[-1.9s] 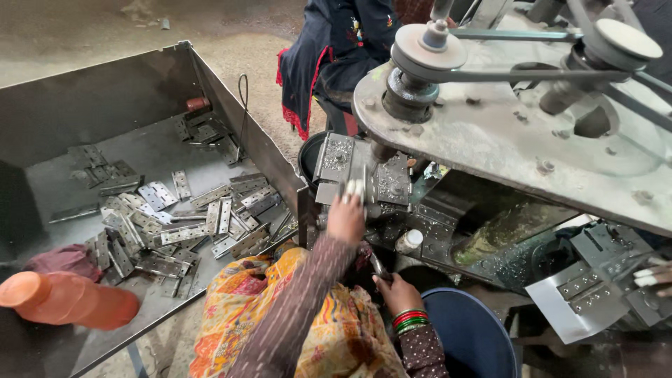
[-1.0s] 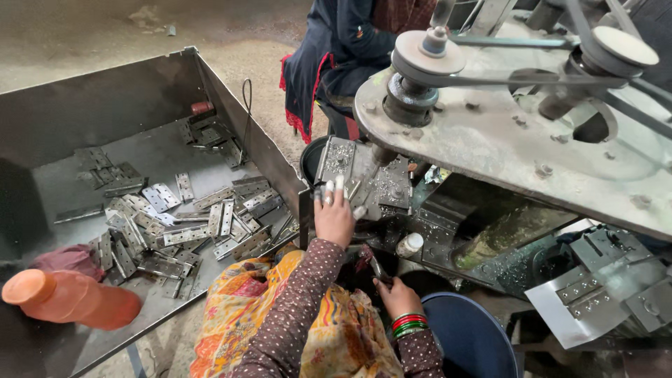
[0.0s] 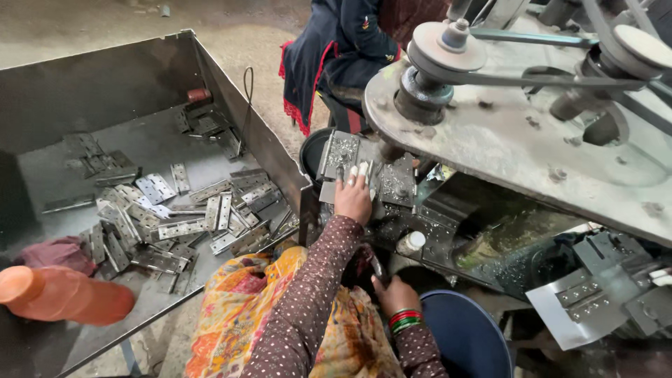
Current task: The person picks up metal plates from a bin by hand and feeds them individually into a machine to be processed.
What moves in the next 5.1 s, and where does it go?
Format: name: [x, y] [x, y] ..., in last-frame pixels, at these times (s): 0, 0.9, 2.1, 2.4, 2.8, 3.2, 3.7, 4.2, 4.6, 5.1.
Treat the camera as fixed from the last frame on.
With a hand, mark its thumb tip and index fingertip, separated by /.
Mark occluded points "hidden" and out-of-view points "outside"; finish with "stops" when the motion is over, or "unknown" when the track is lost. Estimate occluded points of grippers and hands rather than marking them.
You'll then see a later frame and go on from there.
metal hinge plate: [363, 173] [363, 164] [368, 157] [368, 157] [368, 157] [368, 157] [368, 157] [368, 157] hidden hidden
metal hinge plate: hidden hidden [214, 207] [213, 205] [207, 214] [314, 180] [364, 193] [362, 184] [364, 182] [365, 171]
left hand: [366, 196]/[363, 191] [361, 192]/[361, 190] [225, 219]/[222, 216] [221, 220]/[217, 213] [221, 221]/[217, 217] [305, 211]/[309, 197] [364, 223]/[360, 209] [366, 206]/[361, 197] [366, 205]/[362, 192] [366, 193]/[363, 183]

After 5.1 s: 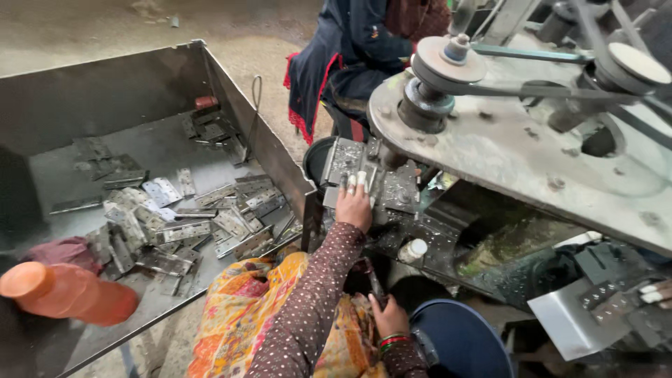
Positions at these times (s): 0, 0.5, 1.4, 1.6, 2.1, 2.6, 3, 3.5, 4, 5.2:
machine lever handle: [376, 286] [377, 286] [378, 270] [380, 268] [384, 268] [377, 282] [381, 270] [378, 271] [379, 270] [378, 279]
metal hinge plate: [366, 178] [367, 171] [365, 167] [365, 165] [366, 166] [369, 166] [362, 199] [369, 197] [362, 200] [366, 178]
left hand: [367, 200]/[364, 190] [368, 193]/[364, 191] [368, 196]/[364, 191] [369, 190]/[366, 182] [367, 196]/[365, 196] [366, 197]/[363, 199] [365, 241]/[362, 228] [368, 219]/[368, 212] [364, 231]/[355, 208] [369, 200]/[366, 197]
right hand: [371, 296]/[384, 301] [371, 294]/[384, 299] [376, 283]/[395, 292] [376, 280]/[395, 286] [380, 277]/[398, 284] [374, 293]/[389, 298] [378, 281]/[397, 286] [377, 282]/[393, 293] [376, 282]/[394, 289] [376, 291]/[388, 296]

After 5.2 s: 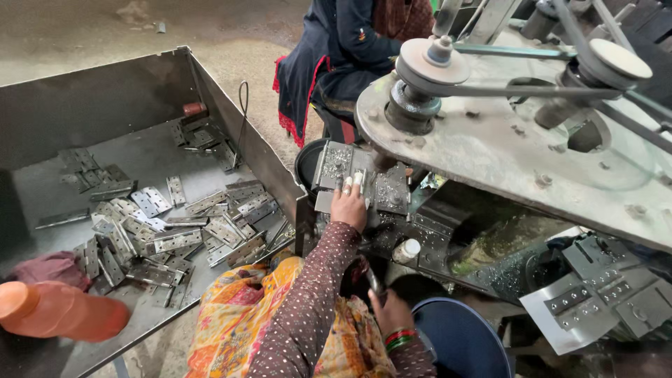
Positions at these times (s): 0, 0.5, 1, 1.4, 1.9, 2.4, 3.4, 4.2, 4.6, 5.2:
machine lever handle: [374, 280] [374, 280] [375, 285] [376, 289] [384, 271] [384, 267] [385, 272] [375, 276] [373, 276] [373, 287]
metal hinge plate: [358, 181] [357, 179] [358, 177] [360, 168] [359, 167] [359, 167] [359, 167] [359, 167] [359, 167] hidden
metal hinge plate: hidden hidden hidden hidden [219, 249] [222, 244] [235, 238] [355, 202] [352, 195] [356, 188]
left hand: [361, 202]/[359, 199] [359, 206]/[356, 202] [358, 206]/[356, 199] [364, 202]/[362, 202] [253, 248]/[246, 235] [239, 250]/[238, 242] [246, 250]/[245, 242] [360, 230]/[354, 209] [357, 218]/[350, 203] [359, 210]/[355, 200]
right hand: [372, 293]/[385, 297] [373, 293]/[390, 297] [372, 296]/[386, 302] [373, 298]/[385, 303] [382, 283]/[396, 287] [383, 279]/[396, 283] [384, 283]/[397, 287] [377, 288]/[388, 288] [374, 289]/[390, 292] [370, 293]/[385, 296]

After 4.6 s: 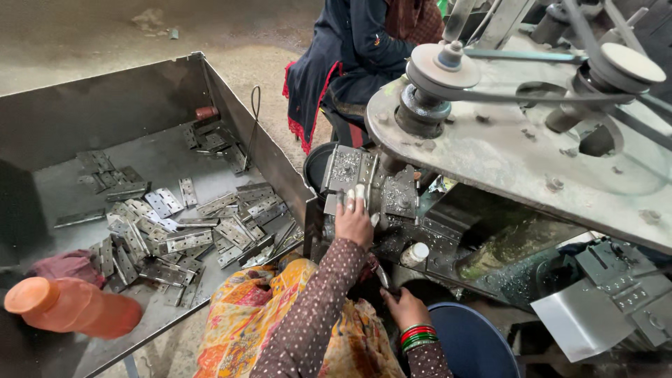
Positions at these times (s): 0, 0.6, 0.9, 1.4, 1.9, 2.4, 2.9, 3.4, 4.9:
machine lever handle: [382, 277] [382, 289] [385, 278] [383, 278] [381, 288] [382, 288] [378, 290] [381, 289] [384, 286]
metal hinge plate: [362, 196] [367, 190] [367, 187] [367, 187] [370, 184] [370, 176] [370, 170] [370, 170] [370, 191]
left hand: [367, 219]/[360, 204] [369, 212]/[365, 202] [370, 213]/[367, 206] [368, 214]/[365, 207] [369, 213]/[368, 206] [369, 204]/[368, 199] stops
right hand: [383, 290]/[399, 294] [379, 295]/[394, 298] [380, 290]/[396, 299] [381, 290]/[397, 297] [379, 297]/[391, 301] [376, 302]/[389, 304] [374, 296]/[391, 298] [374, 300]/[387, 306] [379, 295]/[394, 305]

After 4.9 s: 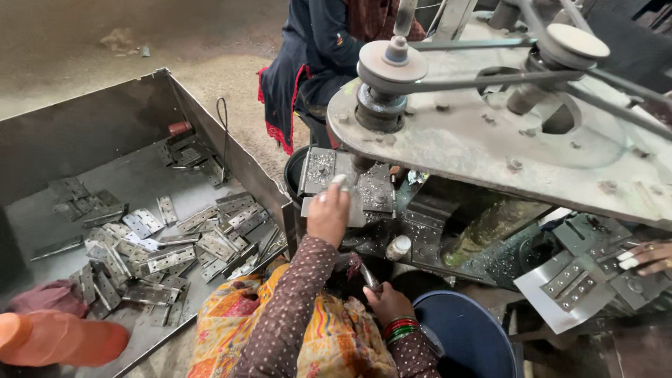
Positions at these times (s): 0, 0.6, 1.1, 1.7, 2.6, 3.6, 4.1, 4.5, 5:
metal hinge plate: [342, 186] [346, 197] [344, 185] [345, 180] [343, 179] [347, 176] [345, 165] stops
left hand: [341, 195]/[338, 187] [355, 223]/[350, 208] [349, 212]/[347, 204] [352, 201]/[350, 197] [347, 206]/[344, 198] [350, 205]/[347, 200] [353, 195]/[351, 194] stops

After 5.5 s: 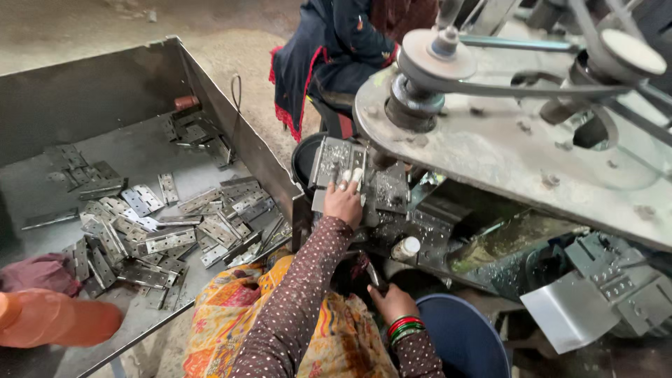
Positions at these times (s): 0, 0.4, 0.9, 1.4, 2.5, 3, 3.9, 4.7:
machine lever handle: [373, 274] [367, 288] [376, 275] [378, 276] [373, 279] [372, 280] [368, 295] [372, 285]
metal hinge plate: hidden hidden [209, 252] [191, 257] [353, 210] [353, 192] [355, 186] [357, 175]
left hand: [358, 204]/[355, 199] [358, 195]/[356, 193] [277, 242]/[274, 226] [204, 261]/[204, 254] [360, 237]/[353, 216] [356, 224]/[353, 219] [355, 208]/[353, 206] [354, 202]/[353, 201]
right hand: [371, 287]/[387, 295] [362, 303]/[379, 301] [372, 289]/[388, 293] [374, 289]/[389, 292] [369, 292]/[380, 299] [369, 292]/[383, 297] [361, 304]/[374, 305] [369, 297]/[382, 304]

